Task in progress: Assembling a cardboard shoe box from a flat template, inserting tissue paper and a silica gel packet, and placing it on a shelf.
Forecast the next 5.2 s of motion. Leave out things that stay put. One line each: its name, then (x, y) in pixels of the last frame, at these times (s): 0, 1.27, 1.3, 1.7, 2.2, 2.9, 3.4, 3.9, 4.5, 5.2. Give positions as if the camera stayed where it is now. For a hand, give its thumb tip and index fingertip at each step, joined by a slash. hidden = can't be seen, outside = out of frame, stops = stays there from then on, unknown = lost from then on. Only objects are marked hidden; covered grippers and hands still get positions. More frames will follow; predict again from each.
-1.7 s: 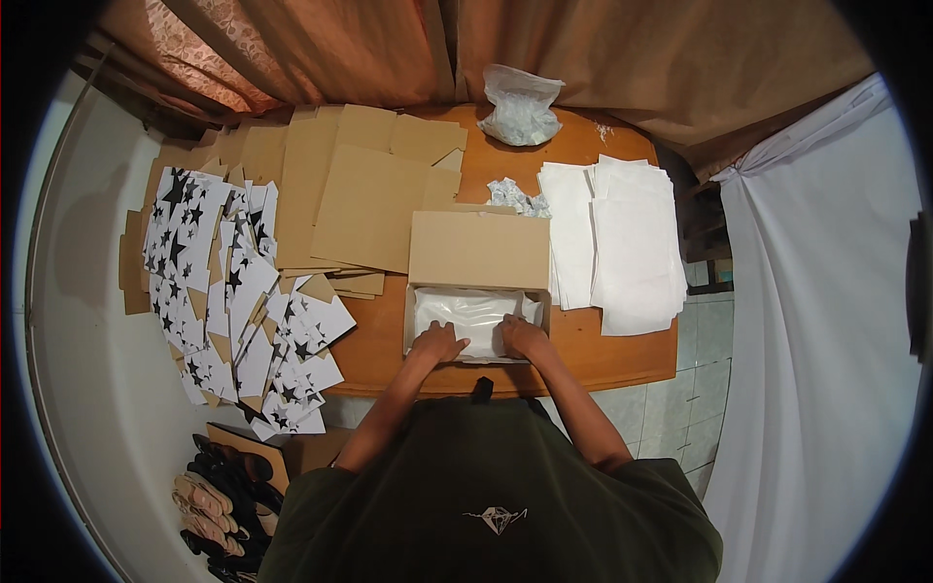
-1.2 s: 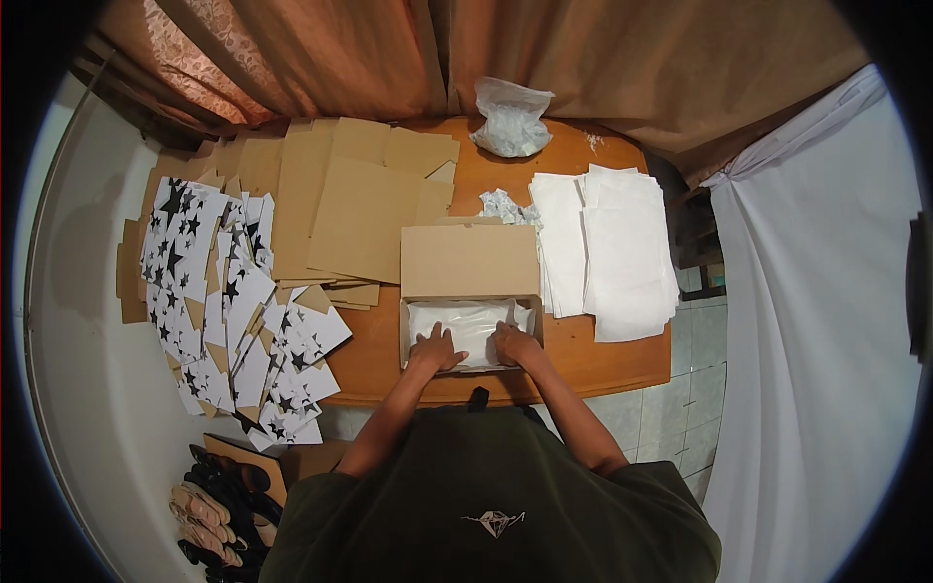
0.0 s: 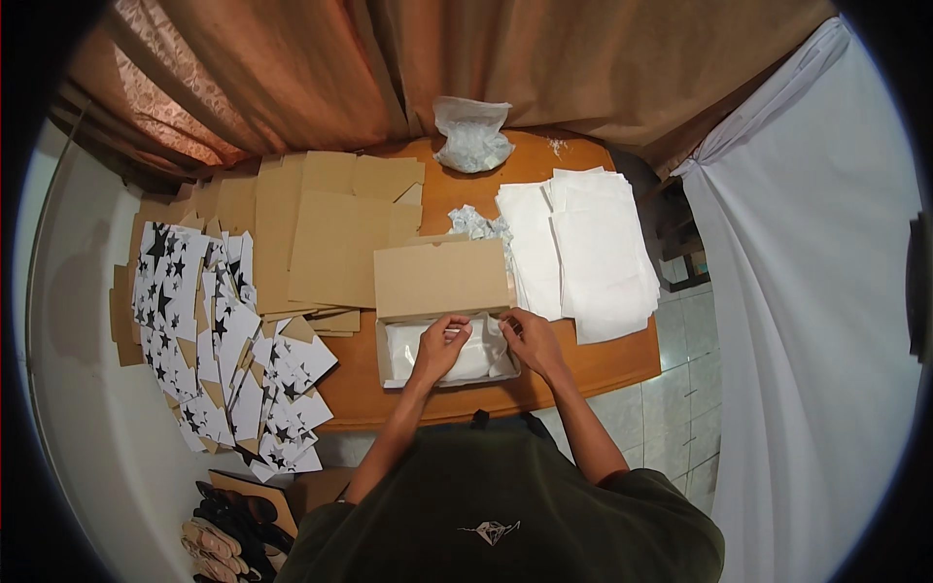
small silica gel packet: hidden (514, 252) (515, 253) (518, 275) (443, 343) stops
left hand: (469, 328)/(465, 321) (486, 270)/(487, 272) (485, 274)/(486, 276) (476, 298)/(478, 295) (441, 338)/(439, 336) (443, 347)/(440, 340) (419, 331)/(416, 328) (380, 286)/(365, 269) (370, 296)/(365, 284) (390, 357)/(384, 346)
right hand: (502, 326)/(503, 320) (503, 259)/(508, 254) (506, 260)/(511, 256) (511, 277)/(511, 272) (454, 337)/(455, 334) (459, 345)/(464, 340) (467, 333)/(472, 328) (498, 268)/(510, 249) (511, 270)/(514, 262) (507, 343)/(512, 327)

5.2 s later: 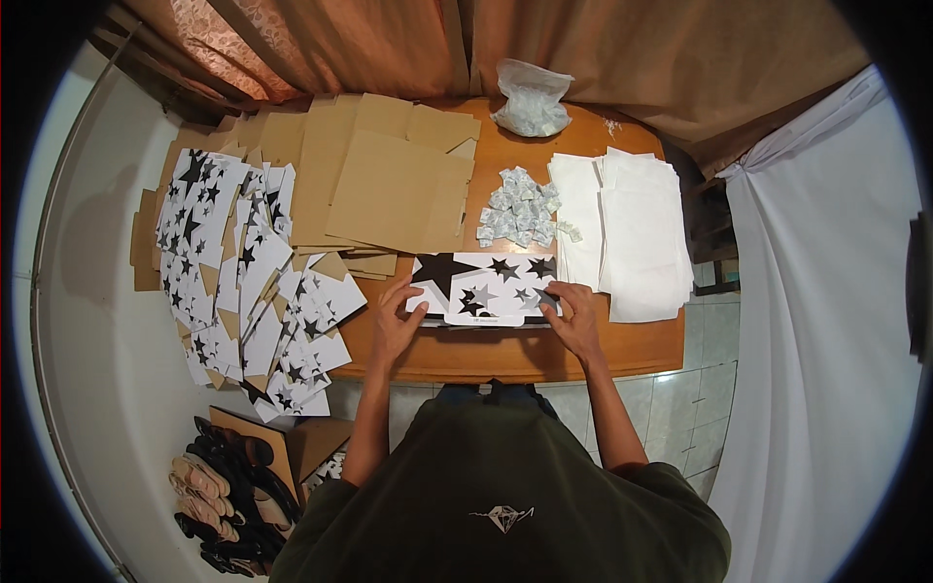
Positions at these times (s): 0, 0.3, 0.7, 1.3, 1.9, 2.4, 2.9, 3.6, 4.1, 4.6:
left hand: (425, 303)/(420, 291) (429, 314)/(423, 299) (433, 316)/(425, 299) (438, 296)/(417, 282) (427, 249)/(407, 252) (437, 313)/(415, 298) (410, 295)/(400, 279) (422, 295)/(418, 284) (417, 299)/(412, 283) (443, 313)/(435, 290)
right hand: (545, 306)/(552, 291) (531, 322)/(543, 296) (528, 320)/(556, 289) (562, 302)/(557, 282) (541, 304)/(543, 285) (543, 299)/(553, 281) (526, 308)/(549, 276) (539, 265)/(555, 255) (529, 316)/(546, 288) (527, 316)/(545, 289)

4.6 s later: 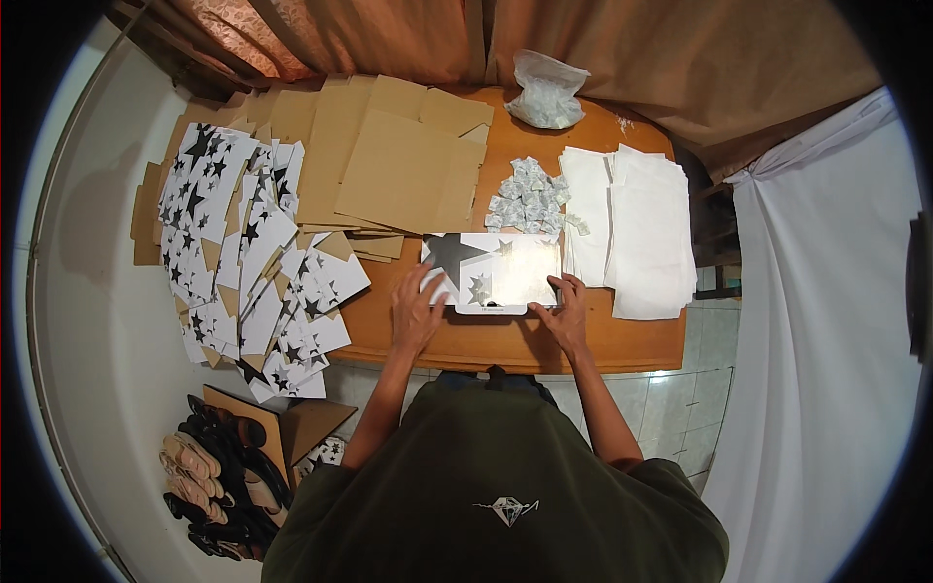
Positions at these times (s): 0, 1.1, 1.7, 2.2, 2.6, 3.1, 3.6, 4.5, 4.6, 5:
star-patterned cardboard shoe box: (491, 273) (492, 271) (491, 266) (491, 292) stops
left hand: (447, 299)/(441, 275) (471, 310)/(476, 291) (472, 302)/(478, 277) (475, 295)/(474, 270) (474, 292)/(472, 268) (474, 280)/(468, 264) (474, 283)/(472, 263) (472, 294)/(478, 272) stops
right hand: (531, 306)/(551, 280) (504, 318)/(518, 295) (510, 301)/(541, 269) (516, 293)/(548, 273) (508, 303)/(526, 283) (500, 306)/(511, 285) (507, 297)/(512, 290) stops

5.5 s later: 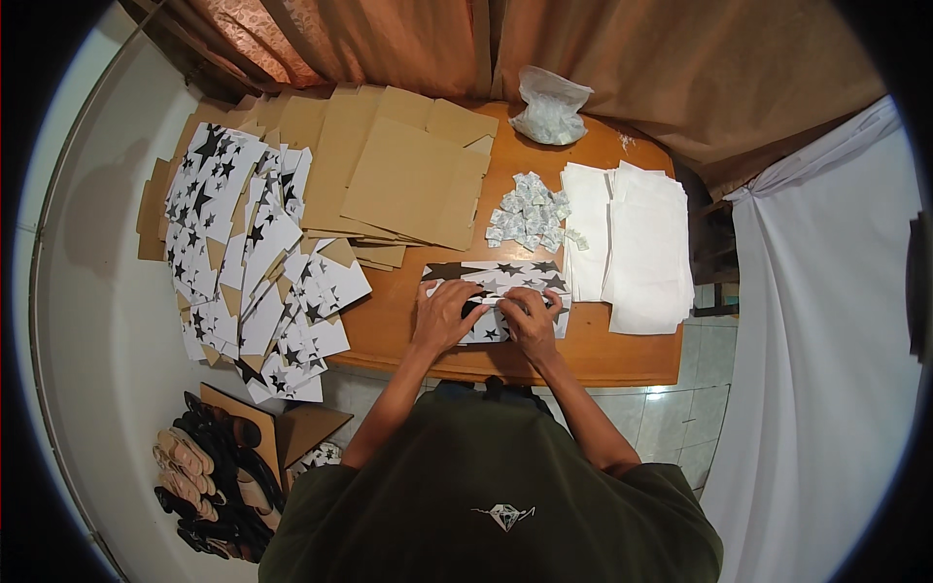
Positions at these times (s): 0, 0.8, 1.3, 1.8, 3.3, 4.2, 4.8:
star-patterned cardboard shoe box: (493, 302) (493, 302) (490, 298) (487, 294) (491, 274) (440, 232) (236, 475)
left hand: (486, 308)/(477, 291) (487, 305)/(477, 294) (486, 313)/(480, 301) (477, 340)/(473, 320) (434, 296)/(415, 284) (382, 314)/(346, 296) (281, 536)/(254, 541)
right hand: (506, 313)/(503, 304) (501, 302)/(504, 293) (544, 287)/(576, 275) (529, 312)/(559, 288) (552, 291)/(569, 271) (535, 230)/(547, 197) (292, 408)/(268, 359)

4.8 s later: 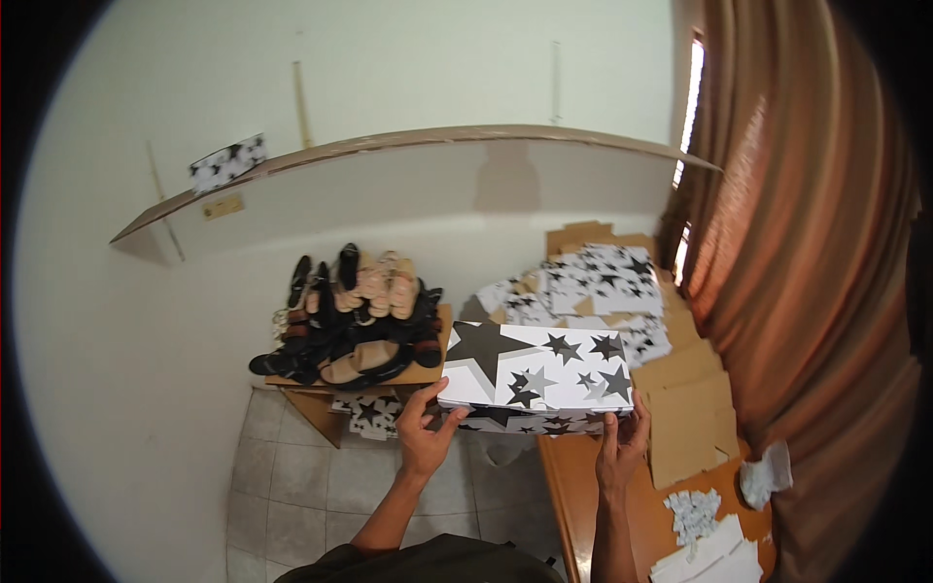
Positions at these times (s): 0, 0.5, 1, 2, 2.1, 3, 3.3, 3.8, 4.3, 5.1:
star-patterned cardboard shoe box: (535, 376) (312, 277) (283, 152) (309, 146) (308, 146) (307, 147) (299, 148) (299, 146) (282, 148) (265, 157)
left hand: (465, 411)/(445, 382) (251, 312)/(233, 290) (224, 167)/(214, 155) (265, 144)/(258, 137) (265, 145)/(258, 137) (266, 145)/(259, 138) (253, 147)/(252, 140) (264, 145)/(265, 137) (265, 149)/(258, 130) (250, 173)/(241, 153)
right hand: (611, 415)/(633, 392) (381, 286)/(405, 260) (327, 133)/(349, 119) (340, 121)/(362, 107) (338, 126)/(361, 111) (337, 126)/(357, 107) (293, 144)/(311, 119) (263, 164)/(275, 128) (275, 160)/(288, 122) (265, 163)/(277, 127)

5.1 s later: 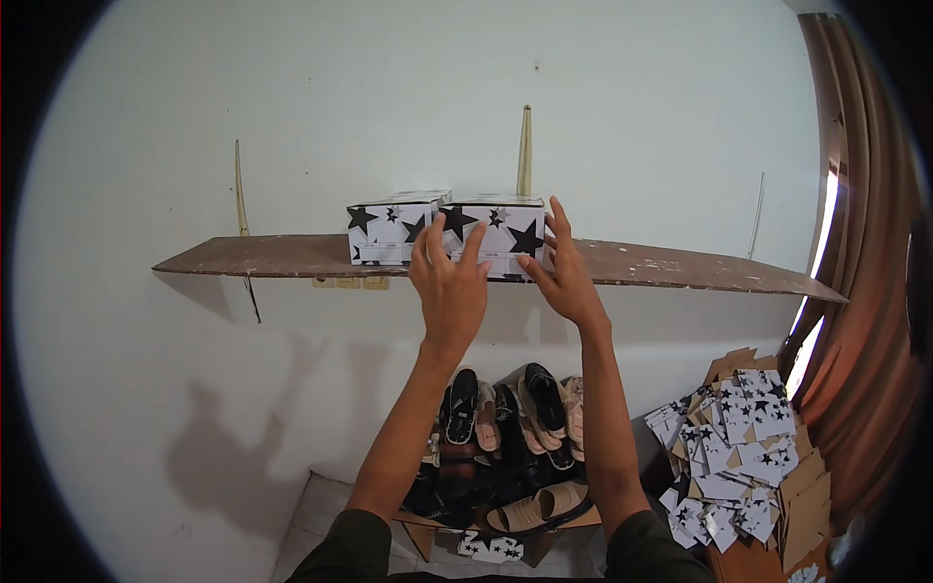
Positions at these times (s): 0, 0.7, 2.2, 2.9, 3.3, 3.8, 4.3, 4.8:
left hand: (483, 263)/(482, 224) (498, 269)/(486, 235) (469, 406)/(471, 373) outside/(655, 578) outside (733, 557)/(733, 546) (747, 503)/(742, 495) (754, 483)/(747, 478)
right hand: (521, 256)/(551, 200) (515, 252)/(532, 211) (556, 408)/(586, 364) outside unknown

